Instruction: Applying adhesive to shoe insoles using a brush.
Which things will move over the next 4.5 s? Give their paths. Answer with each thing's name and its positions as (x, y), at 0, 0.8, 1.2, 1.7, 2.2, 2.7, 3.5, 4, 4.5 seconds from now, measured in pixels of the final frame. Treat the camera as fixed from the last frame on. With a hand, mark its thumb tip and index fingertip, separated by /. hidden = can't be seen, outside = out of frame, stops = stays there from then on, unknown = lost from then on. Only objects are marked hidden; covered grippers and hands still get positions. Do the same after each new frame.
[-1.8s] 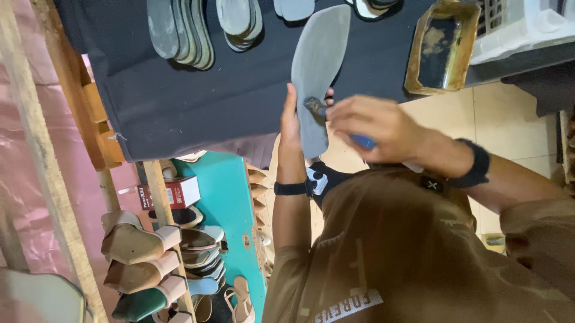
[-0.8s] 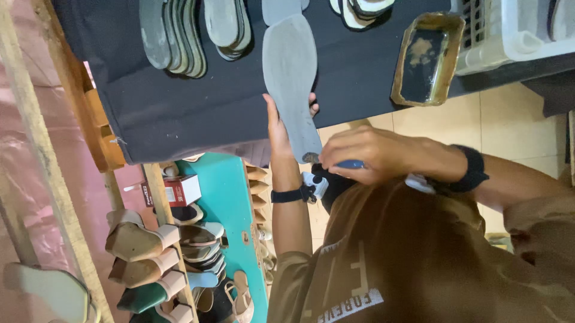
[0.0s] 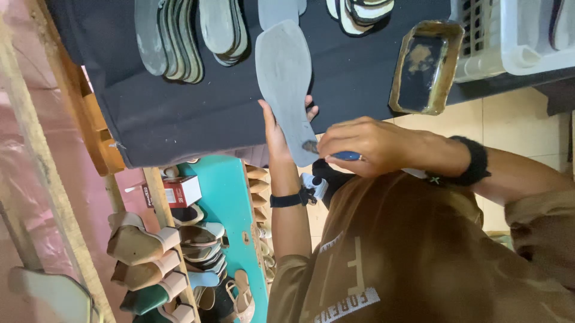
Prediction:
gray insole: (287, 92) (291, 94) (290, 93) (288, 97) (295, 96) (309, 95) (316, 96) stops
blue-handled glue brush: (332, 153) (335, 132) (350, 156) (334, 142) (333, 150) (318, 102) (293, 106) (283, 144) (276, 158)
left hand: (258, 104)/(292, 88) (262, 104)/(300, 91) (261, 104)/(294, 88) (260, 107)/(295, 91) (266, 100)/(301, 88) (281, 92)/(318, 87) (289, 91)/(323, 88) (288, 91)/(327, 89) (284, 90)/(324, 88)
right hand: (329, 164)/(326, 156) (338, 150)/(330, 143) (352, 171)/(345, 164) (347, 169)/(335, 160) (338, 167)/(331, 162) (316, 108)/(311, 104) (292, 110)/(286, 105) (284, 150)/(279, 147) (276, 163)/(269, 162)

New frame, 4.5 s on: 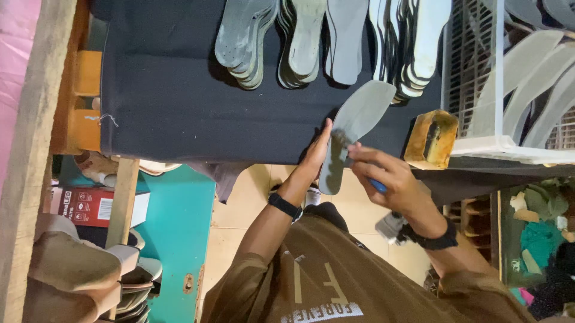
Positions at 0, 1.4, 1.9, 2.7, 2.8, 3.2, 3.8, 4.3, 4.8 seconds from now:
blue-handled glue brush: (361, 164) (401, 156) (455, 124) (463, 135) (470, 128) (442, 142) (453, 142) (404, 175) (413, 147)
right hand: (356, 170)/(354, 167) (389, 168)/(386, 157) (438, 123)/(444, 115) (437, 133)/(449, 124) (442, 134)/(453, 125) (417, 151)/(424, 143) (429, 140)/(439, 131) (382, 180)/(384, 171) (393, 163)/(394, 150)

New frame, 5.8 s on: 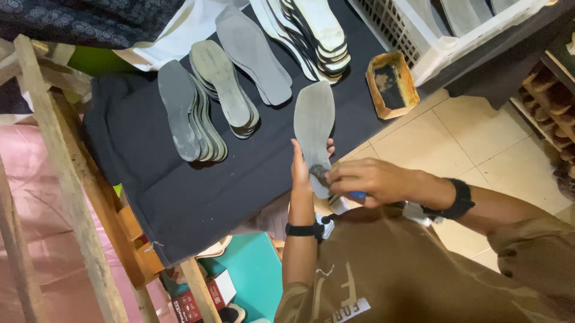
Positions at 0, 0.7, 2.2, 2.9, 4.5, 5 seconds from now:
gray insole: (314, 138) (306, 137) (300, 150) (318, 162) outside outside
blue-handled glue brush: (340, 184) (334, 183) (379, 88) (372, 88) stops
left hand: (290, 141)/(321, 135) (284, 142)/(313, 134) (281, 147)/(307, 137) (301, 146)/(330, 152) (319, 158)/(322, 148) (320, 161)/(321, 151)
right hand: (346, 192)/(334, 187) (343, 194)/(332, 188) (374, 109)/(370, 92) (373, 134)/(374, 104) outside outside

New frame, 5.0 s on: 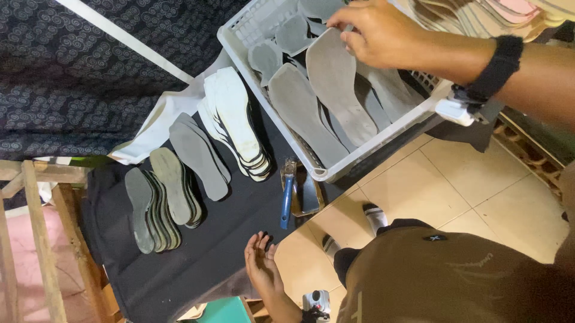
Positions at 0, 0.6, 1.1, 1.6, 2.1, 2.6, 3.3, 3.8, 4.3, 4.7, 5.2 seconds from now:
gray insole: (340, 86) (286, 153) stops
gray insole: (199, 161) (199, 161) (199, 161) (199, 161) (199, 161) (199, 161) (213, 161) (199, 164) (199, 195) (195, 257) (231, 240)
left hand: (250, 249)/(254, 237) (247, 246)/(254, 234) (222, 279)/(226, 268) (186, 299)/(192, 289) (183, 279)/(189, 268) (175, 269)/(184, 260) (169, 274)/(180, 264) (170, 276)/(180, 268) (179, 272)/(189, 261) (188, 261)/(204, 234) (209, 243)/(241, 223)
right hand: (347, 35)/(334, 24) (339, 95)/(322, 79) (346, 193)/(344, 197) (209, 263)/(213, 262) (200, 245)/(202, 244) (181, 208)/(179, 207) (217, 194)/(227, 177) (208, 201)/(217, 181) (219, 232)/(230, 220) (231, 267)/(233, 249) (271, 232)/(258, 212)

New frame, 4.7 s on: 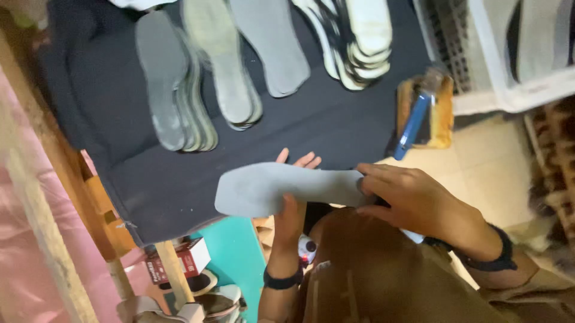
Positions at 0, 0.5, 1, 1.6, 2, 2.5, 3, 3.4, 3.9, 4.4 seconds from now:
blue-handled glue brush: (417, 114) (417, 114) (438, 119) (470, 143) (461, 137) (475, 153) (482, 154) (492, 152) (431, 187) (371, 204)
gray insole: (292, 188) (313, 168) (319, 168) (324, 167) (324, 168) (322, 167) (317, 165) (320, 166) (328, 161) (329, 162)
left hand: (286, 193)/(288, 155) (308, 172)/(332, 149) (301, 168)/(342, 159) (304, 174)/(344, 155) (300, 178)/(342, 155) (300, 177)/(343, 156) (295, 178)/(343, 160) (295, 174)/(336, 150) (305, 166)/(345, 150) (302, 165)/(341, 145)
right hand: (364, 213)/(371, 191) (426, 178)/(425, 149) (427, 172)/(421, 154) (473, 157)/(486, 151) (460, 153)/(472, 143) (476, 167)/(486, 159) (483, 163)/(495, 153) (493, 161)/(508, 152) (429, 200)/(438, 193) (375, 223)/(371, 213)

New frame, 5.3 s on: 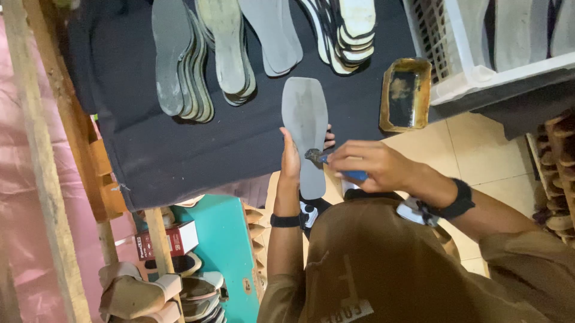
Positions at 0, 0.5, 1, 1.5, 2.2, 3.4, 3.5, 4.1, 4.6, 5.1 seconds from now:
blue-handled glue brush: (337, 165) (342, 144) (351, 105) (345, 145) (351, 105) (334, 135) (338, 145) (370, 114) (335, 149) (331, 152)
left hand: (279, 128)/(320, 121) (281, 129)/(316, 124) (287, 130)/(326, 133) (285, 128)/(322, 126) (287, 128)/(322, 124) (284, 131)/(314, 128) (281, 131)/(309, 126) (279, 132)/(319, 133) (279, 131)/(306, 126) (280, 128)/(314, 119)
right hand: (338, 179)/(333, 169) (349, 160)/(339, 148) (347, 117)/(347, 105) (341, 153)/(340, 143) (346, 110)/(348, 99) (331, 148)/(329, 136) (335, 152)/(335, 142) (364, 124)/(368, 113) (330, 158)/(329, 148) (334, 165)/(329, 158)

